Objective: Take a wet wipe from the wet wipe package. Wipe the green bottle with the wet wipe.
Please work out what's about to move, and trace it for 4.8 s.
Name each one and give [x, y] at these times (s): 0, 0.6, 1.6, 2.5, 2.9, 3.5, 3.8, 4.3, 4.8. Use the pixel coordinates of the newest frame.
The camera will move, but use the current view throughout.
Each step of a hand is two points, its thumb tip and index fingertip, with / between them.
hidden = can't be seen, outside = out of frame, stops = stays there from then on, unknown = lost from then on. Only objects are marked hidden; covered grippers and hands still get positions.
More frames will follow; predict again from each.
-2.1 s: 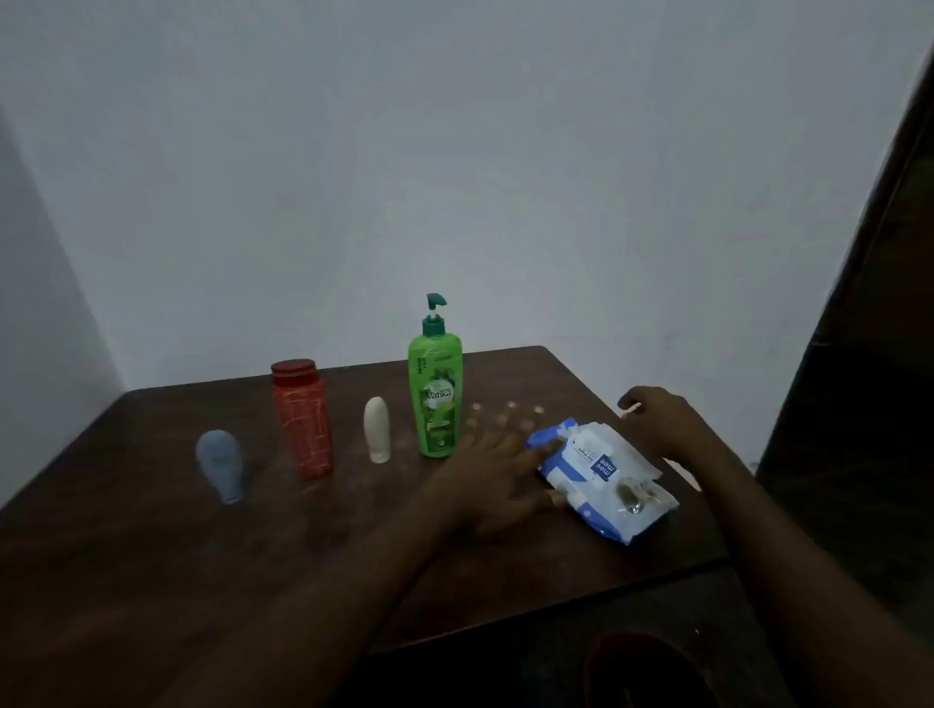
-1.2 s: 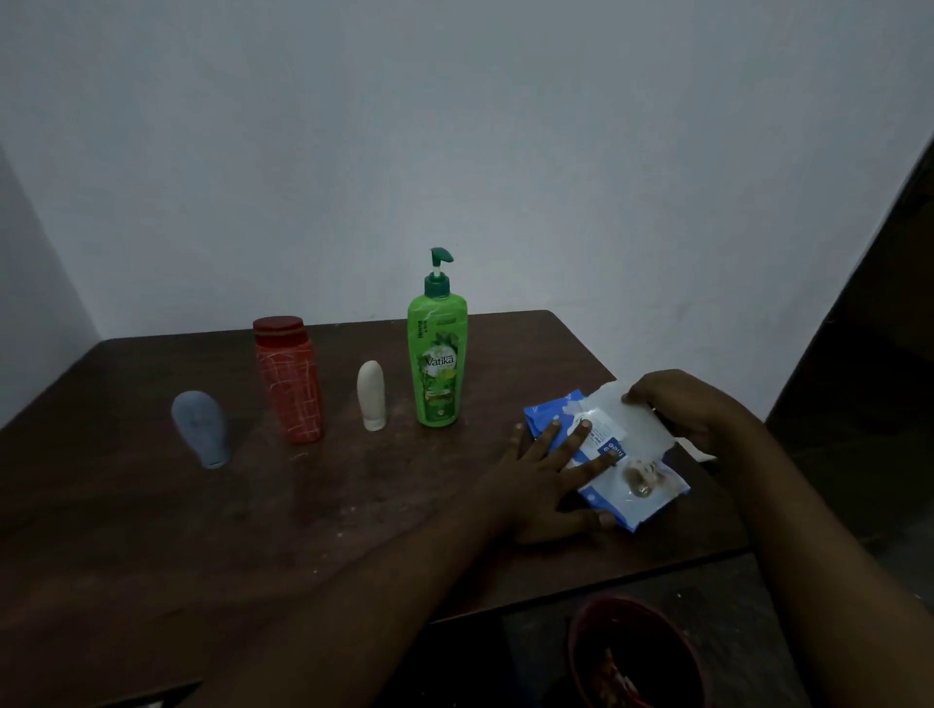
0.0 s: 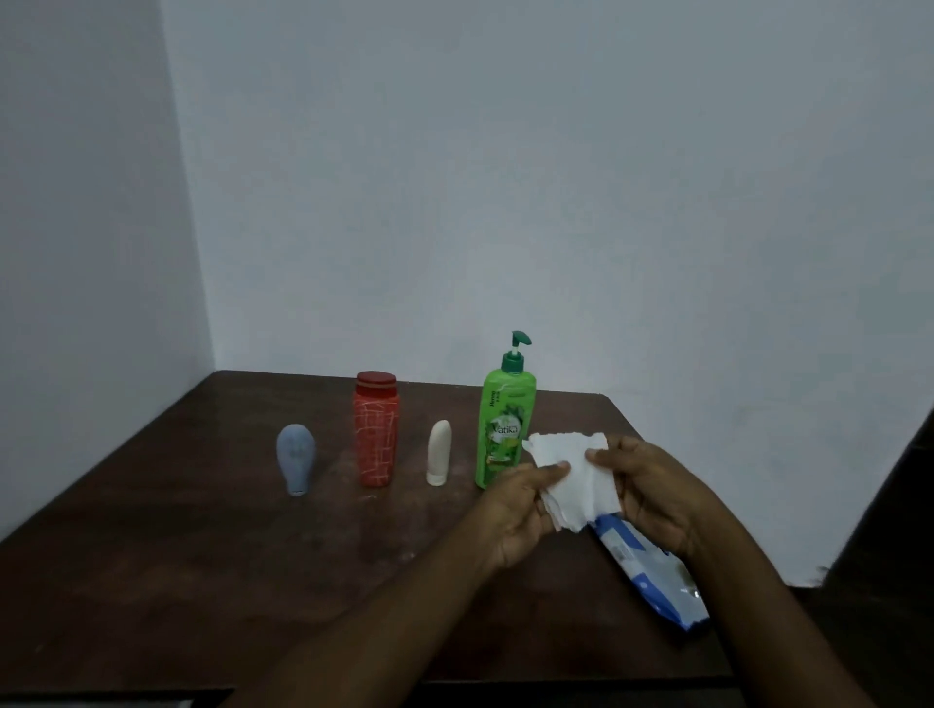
white wet wipe: [574, 479] [554, 455] [528, 518] [584, 524] [583, 533] [581, 491] [551, 409] [523, 413] [497, 413]
green pump bottle: [505, 422] [505, 422] [505, 422] [509, 426] [510, 428] [496, 478] [500, 480] [489, 483] [487, 480]
left hand: [573, 471]/[576, 466] [515, 441]/[525, 428] [515, 519]/[508, 498] [542, 363]/[534, 376] [527, 358]/[537, 377] [481, 380]/[505, 404] [482, 384]/[508, 405] stops
right hand: [587, 455]/[578, 450] [584, 429]/[570, 428] [541, 500]/[530, 497] [607, 501]/[619, 496] [605, 511]/[618, 509] [597, 472]/[594, 465] [565, 395]/[555, 390] [493, 432]/[490, 397] [498, 443]/[499, 408]

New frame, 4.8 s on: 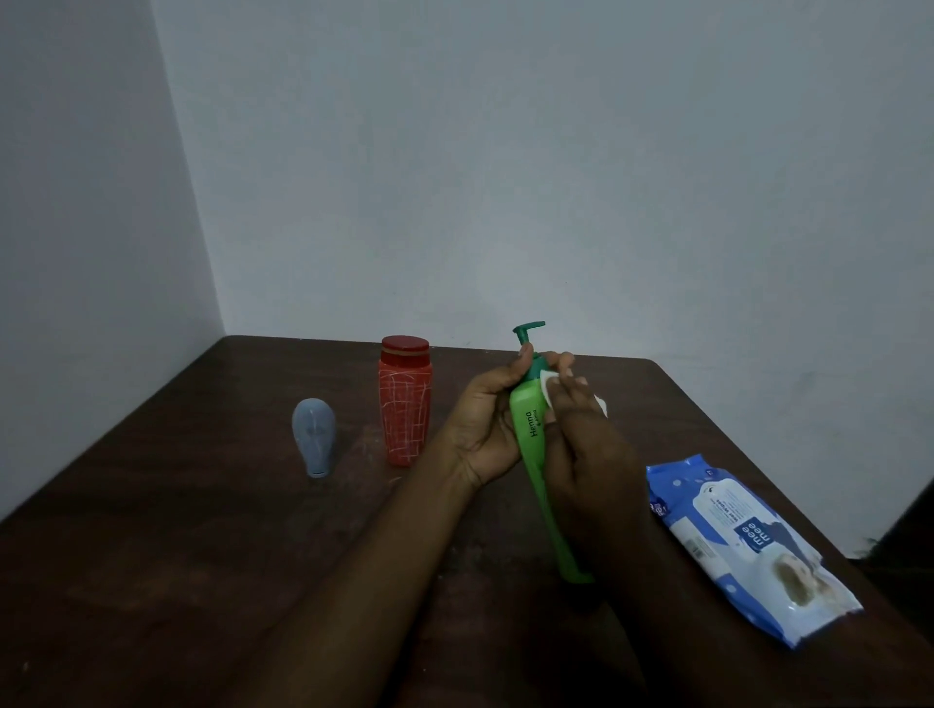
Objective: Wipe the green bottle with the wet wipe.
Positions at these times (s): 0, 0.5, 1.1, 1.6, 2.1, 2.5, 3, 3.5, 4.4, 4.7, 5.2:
white wet wipe: [555, 385] [558, 374] [491, 358] [511, 385] [502, 402] [512, 397] [506, 381] [529, 374] [545, 425] [550, 421] [583, 575]
green pump bottle: [540, 464] [550, 468] [519, 442] [502, 453] [496, 455] [504, 457] [511, 462] [518, 463] stops
left hand: [537, 357]/[563, 369] [549, 355]/[573, 368] [493, 319]/[525, 337] [492, 335]/[510, 352] [480, 335]/[501, 354] [492, 335]/[513, 351] [516, 343]/[533, 355] [513, 342]/[538, 355] [507, 346]/[535, 361] [511, 348]/[538, 362] [500, 347]/[526, 358]
right hand: [557, 422]/[556, 379] [567, 408]/[558, 364] [513, 395]/[494, 360] [498, 449]/[477, 414] [497, 466]/[471, 433] [498, 470]/[474, 434] [521, 415]/[511, 372] [546, 402]/[538, 365] [567, 444]/[544, 416] [574, 440]/[551, 412] [585, 555]/[560, 528]

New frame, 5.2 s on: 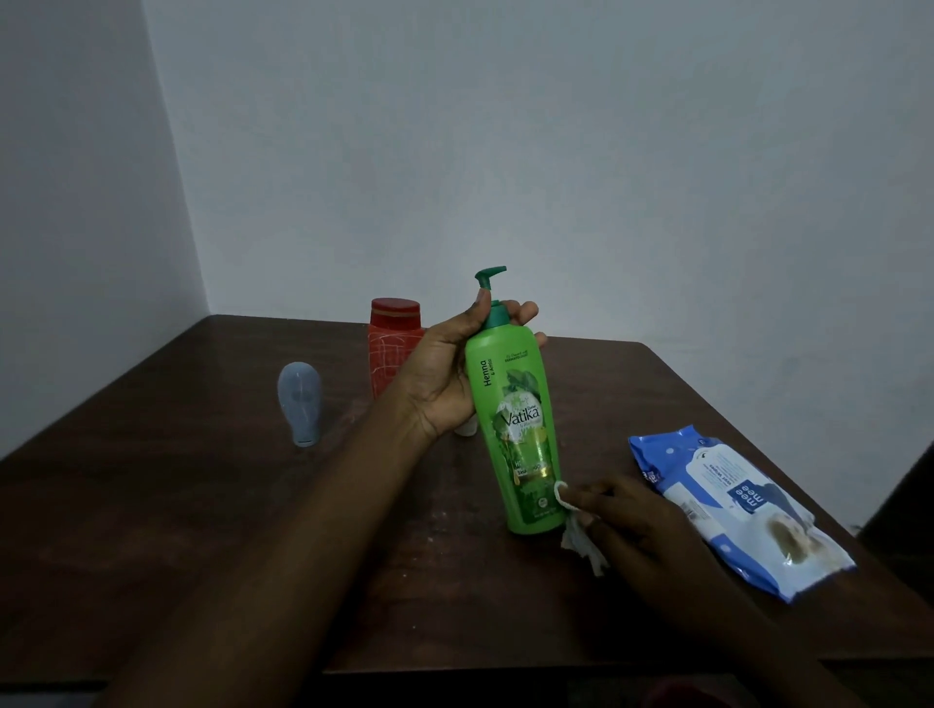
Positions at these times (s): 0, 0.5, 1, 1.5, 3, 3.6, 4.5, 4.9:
white wet wipe: [578, 531] [502, 352] [561, 469] [521, 356] [518, 320] [570, 319] [593, 343] [602, 357]
green pump bottle: [515, 422] [509, 424] [516, 407] [512, 419] [526, 427] [531, 421] [540, 425] [540, 424]
left hand: [492, 302]/[519, 314] [497, 301]/[521, 317] [489, 299]/[513, 311] [503, 301]/[522, 316] [509, 302]/[537, 314] [547, 307]/[566, 318] [554, 404]/[544, 295] [554, 402]/[544, 297]
right hand: [579, 512]/[554, 485] [520, 376]/[501, 346] [561, 555]/[533, 516] [510, 417]/[499, 374] [543, 345]/[524, 314] [575, 302]/[553, 289] [584, 305]/[548, 306] [618, 328]/[585, 315]

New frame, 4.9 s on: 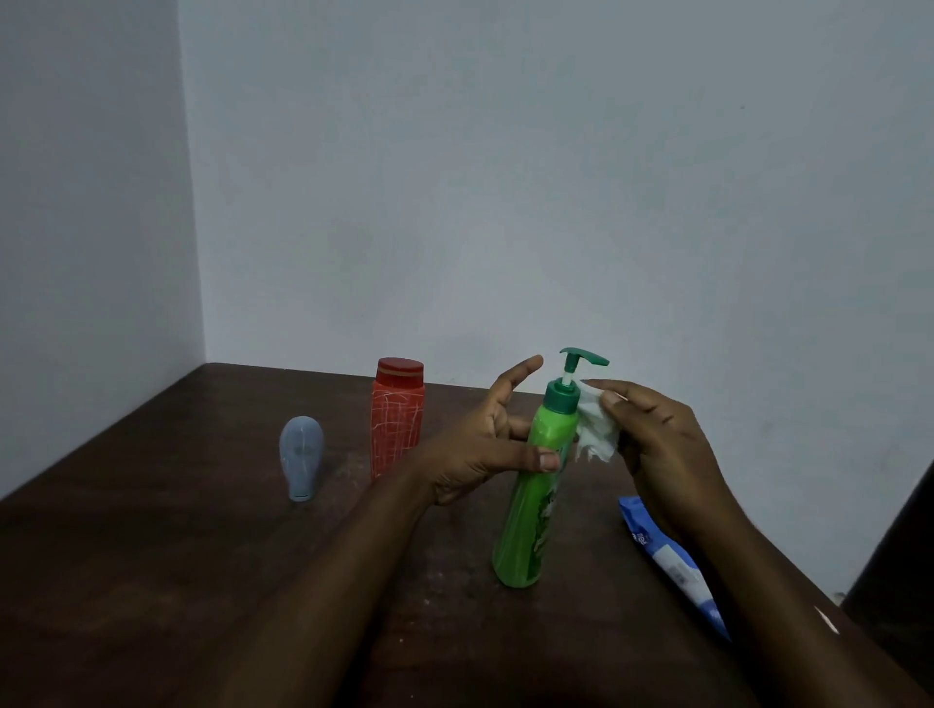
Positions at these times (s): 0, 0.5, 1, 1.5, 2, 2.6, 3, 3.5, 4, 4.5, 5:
white wet wipe: [595, 423] [557, 422] [568, 423] [577, 453] [584, 457] [561, 559] [551, 452] [550, 543] [515, 419] [523, 485] [511, 500]
green pump bottle: [537, 485] [531, 490] [531, 491] [537, 486] [535, 483] [503, 470] [510, 483] [504, 473] [487, 466] [503, 460] [498, 456]
left hand: [551, 465]/[541, 364] [540, 464]/[543, 360] [543, 466]/[541, 359] [550, 463]/[564, 397] [551, 409]/[570, 385] [476, 345]/[516, 355] [504, 364]/[519, 384] [492, 359]/[505, 382] [496, 358]/[519, 390] [494, 362]/[520, 392] [489, 358]/[512, 390]
right hand: [609, 397]/[579, 384] [558, 476]/[530, 435] [569, 466]/[550, 422] [586, 432]/[569, 402] [590, 420]/[568, 396] [546, 498]/[523, 518] [557, 438]/[530, 423] [524, 629]/[519, 555] [453, 523]/[474, 431] [484, 598]/[492, 518] [489, 613]/[482, 525]

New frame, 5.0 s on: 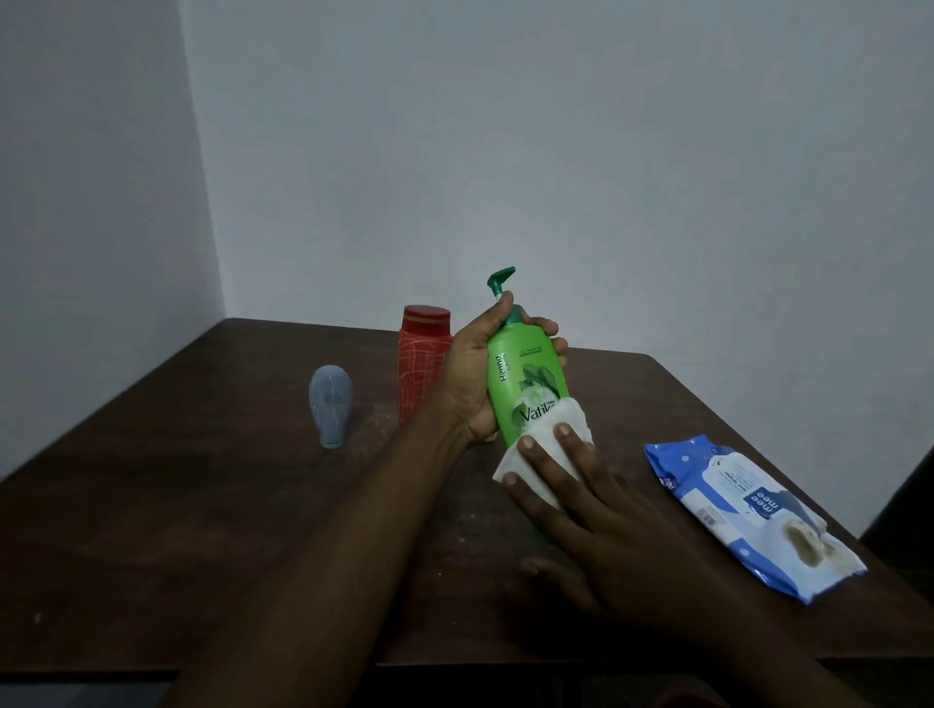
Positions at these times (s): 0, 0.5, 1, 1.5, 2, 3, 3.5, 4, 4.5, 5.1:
white wet wipe: [544, 444] [520, 368] [529, 429] [539, 490] [601, 498] [579, 480] [616, 464] [575, 457] [543, 351] [569, 352]
green pump bottle: [531, 401] [530, 433] [536, 421] [533, 412] [538, 414] [611, 420] [575, 420] [549, 411] [543, 329] [551, 426]
left hand: [521, 302]/[546, 334] [527, 302]/[563, 346] [529, 306]/[558, 344] [512, 302]/[540, 332] [499, 296]/[523, 324] [545, 314]/[563, 338] [541, 310]/[574, 340] [521, 306]/[557, 328] [537, 319]/[574, 331] [539, 322]/[569, 325]
right hand: [525, 549]/[516, 469] [519, 464]/[506, 373] [550, 513]/[528, 438] [563, 579]/[535, 501] [602, 521]/[598, 460] [655, 450]/[615, 443] [577, 476]/[613, 432] [538, 514]/[585, 441] [491, 439]/[522, 351] [549, 353]/[536, 341]

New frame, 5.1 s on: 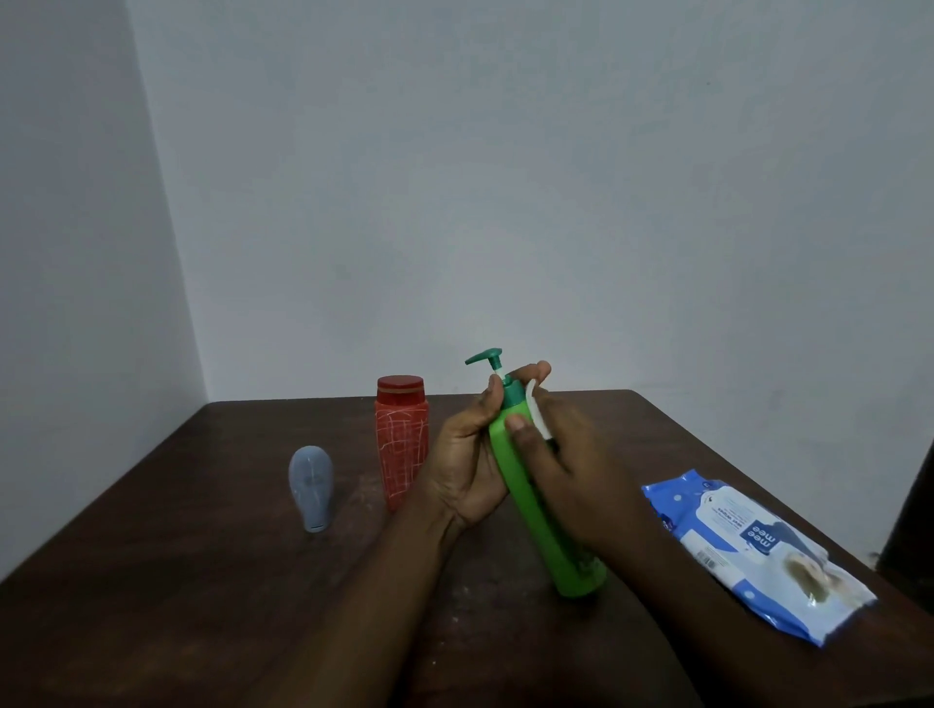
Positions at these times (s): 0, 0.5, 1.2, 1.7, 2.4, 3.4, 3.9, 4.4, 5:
white wet wipe: [537, 410] [527, 430] [560, 518] [547, 491] [573, 552] [567, 482] [591, 559] [560, 573] [552, 570]
green pump bottle: [533, 485] [519, 462] [528, 479] [512, 467] [516, 471] [518, 485] [522, 474] [525, 461] [518, 462]
left hand: [506, 382]/[538, 380] [516, 379]/[541, 380] [492, 380]/[531, 390] [468, 367]/[510, 380] [461, 362]/[497, 380] [462, 359]/[501, 379] [459, 346]/[502, 363] [479, 342]/[520, 349] [473, 346]/[512, 355]
right hand: [516, 416]/[506, 402] [498, 463]/[529, 394] [504, 612]/[550, 494] [520, 573]/[548, 450] [555, 624]/[562, 537] [599, 432]/[538, 459] [637, 530]/[566, 535] [635, 524]/[547, 532] [616, 541]/[538, 529]

